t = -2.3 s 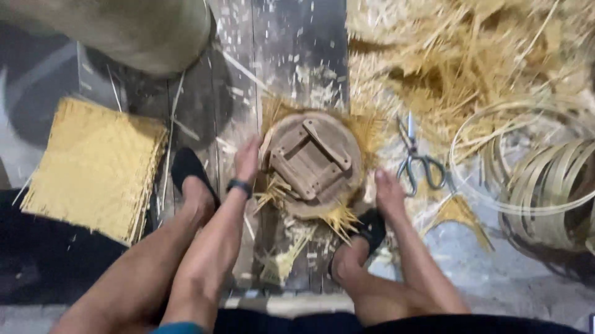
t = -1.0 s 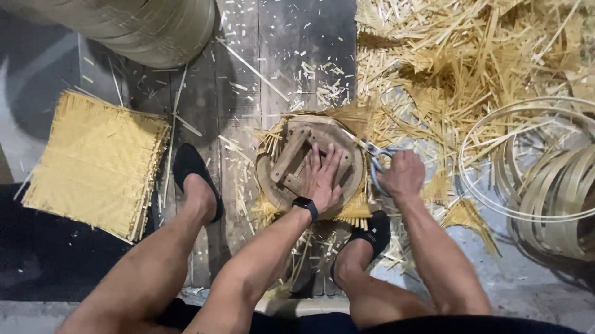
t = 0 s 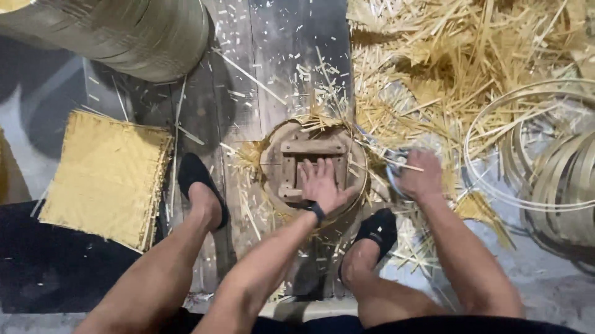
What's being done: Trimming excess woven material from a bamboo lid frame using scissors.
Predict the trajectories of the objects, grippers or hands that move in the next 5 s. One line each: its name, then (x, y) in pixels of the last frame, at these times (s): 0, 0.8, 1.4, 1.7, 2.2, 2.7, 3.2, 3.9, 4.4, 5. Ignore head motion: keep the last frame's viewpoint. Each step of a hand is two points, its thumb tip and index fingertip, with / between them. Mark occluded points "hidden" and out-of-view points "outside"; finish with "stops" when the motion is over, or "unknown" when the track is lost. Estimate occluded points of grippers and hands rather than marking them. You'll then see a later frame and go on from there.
metal scissors with gray handles: (389, 156) (388, 157) (370, 148) (377, 154) (372, 157) (378, 158) (384, 158) (374, 157) (378, 160) (424, 147)
round wooden mold: (313, 170) (313, 169) (313, 172) (312, 176) (315, 177) (312, 175) (313, 176) (317, 178) stops
round woven bamboo lid: (313, 170) (313, 171) (313, 173) (312, 176) (315, 177) (312, 175) (313, 176) (317, 178) stops
left hand: (351, 190)/(323, 158) (324, 211)/(330, 174) (306, 209)/(324, 186) (348, 192)/(324, 151) (330, 207)/(337, 164) (309, 211)/(337, 180) (338, 200)/(321, 162) (320, 210)/(330, 181) (306, 208)/(325, 192) (307, 213)/(328, 196)
right hand: (387, 169)/(405, 161) (385, 167)/(408, 157) (376, 158)/(396, 157) (377, 172)/(400, 160) (384, 162)/(395, 155) (384, 163)/(396, 160) (387, 171)/(402, 161) (379, 163)/(394, 155) (396, 163)/(403, 157) (415, 142)/(421, 126)

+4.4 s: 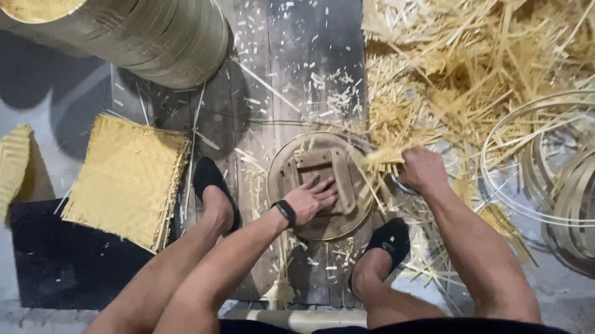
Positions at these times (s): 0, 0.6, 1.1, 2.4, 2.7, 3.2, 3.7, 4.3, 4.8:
metal scissors with gray handles: (387, 161) (433, 149) (442, 163) stops
round wooden mold: (321, 185) (324, 181) (328, 191) (327, 179) (323, 161) (329, 165) (373, 172) (354, 179) (329, 181)
round woven bamboo lid: (321, 185) (323, 182) (327, 192) (329, 178) (325, 159) (330, 163) (347, 127) (304, 140) (317, 153)
left hand: (314, 208)/(333, 193) (315, 214)/(337, 197) (353, 145)/(347, 140) (283, 195)/(281, 198) (302, 205)/(298, 203) (299, 200)/(286, 189) (308, 171)/(306, 142) (241, 108)/(248, 113) (356, 215)/(361, 188)
right hand: (406, 165)/(413, 159) (425, 144)/(432, 129) (375, 186)/(376, 187) (375, 205)/(378, 201) (367, 192)/(368, 195) (393, 180)/(398, 171) (416, 168)/(394, 150) (389, 202)/(374, 187) (375, 222)/(372, 217)

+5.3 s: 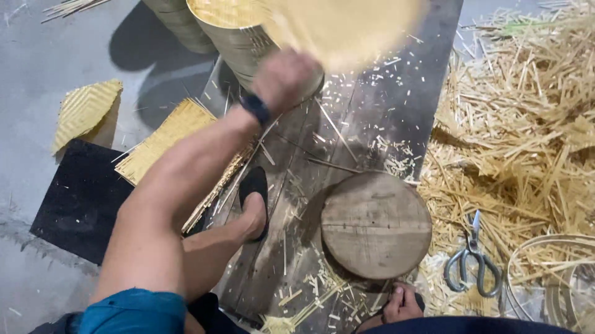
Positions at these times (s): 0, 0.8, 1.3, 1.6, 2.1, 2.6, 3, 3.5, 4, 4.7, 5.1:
round woven bamboo lid: (342, 23) (237, 11) hidden hidden hidden hidden hidden hidden hidden hidden hidden
square woven bamboo mat: (178, 153) (178, 153) (181, 150) (183, 148) (183, 147) (183, 145) (179, 143) (385, 228) (384, 217) (413, 220) (382, 216)
left hand: (304, 69)/(311, 68) (243, 31)/(255, 14) (209, 178)/(198, 177) (218, 176)/(209, 174) (222, 172)/(210, 169) (208, 157)/(205, 157) (195, 150)/(189, 147) (368, 291)/(369, 283) (331, 200)/(326, 196) (362, 242)/(364, 240) (340, 200)/(325, 197)
right hand: (400, 288)/(397, 284) (400, 293)/(396, 291) (399, 286)/(398, 280) (400, 282)/(400, 276) (404, 281)/(403, 277) (402, 283)/(401, 279) (402, 279)/(403, 277) (441, 250)/(437, 246) (426, 244)/(446, 240) (375, 256)/(380, 236) (404, 249)/(415, 232)

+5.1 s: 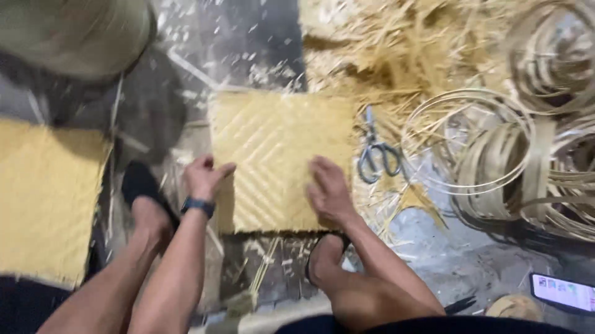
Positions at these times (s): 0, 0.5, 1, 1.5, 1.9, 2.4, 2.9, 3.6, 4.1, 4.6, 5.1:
square woven bamboo mat: (281, 160) (277, 162) (284, 167) (284, 167) (284, 167) (284, 167) (284, 167) (284, 167) (284, 167) (295, 155) (284, 170)
thin bamboo hoop: (468, 142) (531, 138) (260, 208) (270, 198) (265, 202) (271, 210) (272, 166) (277, 167) (276, 165) stops
left hand: (232, 163)/(215, 167) (229, 163)/(192, 142) (358, 168)/(367, 176) (176, 163)/(204, 158) (196, 157)/(196, 169) (208, 144)/(204, 159) (219, 154)/(213, 141) (226, 167)/(220, 158) (224, 166)/(218, 156) (285, 106)/(286, 99) (280, 106)/(275, 115)
right hand: (310, 186)/(313, 165) (482, 169)/(475, 171) (348, 260)/(342, 257) (373, 141)/(352, 143) (374, 142)/(365, 165) (356, 145)/(365, 167) (337, 152)/(337, 141) (336, 148)/(340, 145) (339, 148)/(342, 149) (263, 221)/(261, 188) (295, 113)/(294, 115)

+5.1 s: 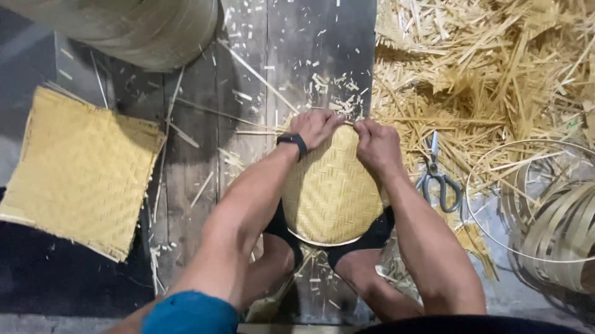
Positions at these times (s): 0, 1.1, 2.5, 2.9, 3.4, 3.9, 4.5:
metal scissors with gray handles: (435, 176) (435, 176) (435, 176) (435, 176) (418, 185) (390, 197) (404, 186)
square woven bamboo mat: (335, 184) (327, 174) (332, 178) (335, 184) (329, 181) (321, 183) (324, 177)
thin bamboo hoop: (335, 184) (327, 174) hidden hidden hidden hidden hidden
left hand: (344, 115)/(335, 122) (263, 127)/(260, 125) (326, 183)/(284, 163) (311, 185)/(302, 152) (357, 200)/(346, 162) (342, 202)/(348, 163) (334, 210)/(355, 176)
right hand: (359, 125)/(357, 126) (433, 155)/(434, 159) (338, 177)/(348, 140) (340, 183)/(349, 155) (406, 205)/(418, 198) (382, 202)/(396, 194) (393, 190)/(411, 181)

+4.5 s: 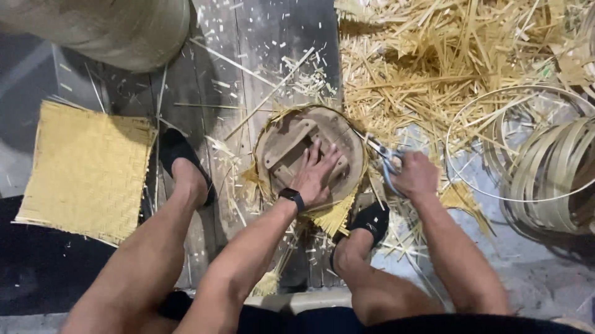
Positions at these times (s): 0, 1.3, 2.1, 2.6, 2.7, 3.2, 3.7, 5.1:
metal scissors with gray handles: (385, 158) (369, 147) (366, 145) (376, 151) (383, 156) (370, 150) stops
round wooden mold: (310, 158) (313, 169) (311, 172) (308, 168) (307, 169) (306, 170) (310, 170) (309, 181)
square woven bamboo mat: (310, 161) (313, 169) (309, 170) (308, 166) (307, 167) (306, 168) (310, 170) (309, 181)
left hand: (325, 193)/(339, 156) (329, 201)/(327, 164) (346, 183)/(317, 143) (328, 201)/(332, 152) (319, 208)/(336, 164) (355, 185)/(318, 157) (342, 207)/(327, 165) (286, 221)/(317, 199)
right hand: (382, 167)/(400, 156) (370, 153)/(393, 143) (368, 156)/(388, 142) (380, 157)/(392, 153) (390, 162)/(403, 157) (386, 161)/(396, 150) (377, 154)/(390, 144) (378, 155)/(387, 149)

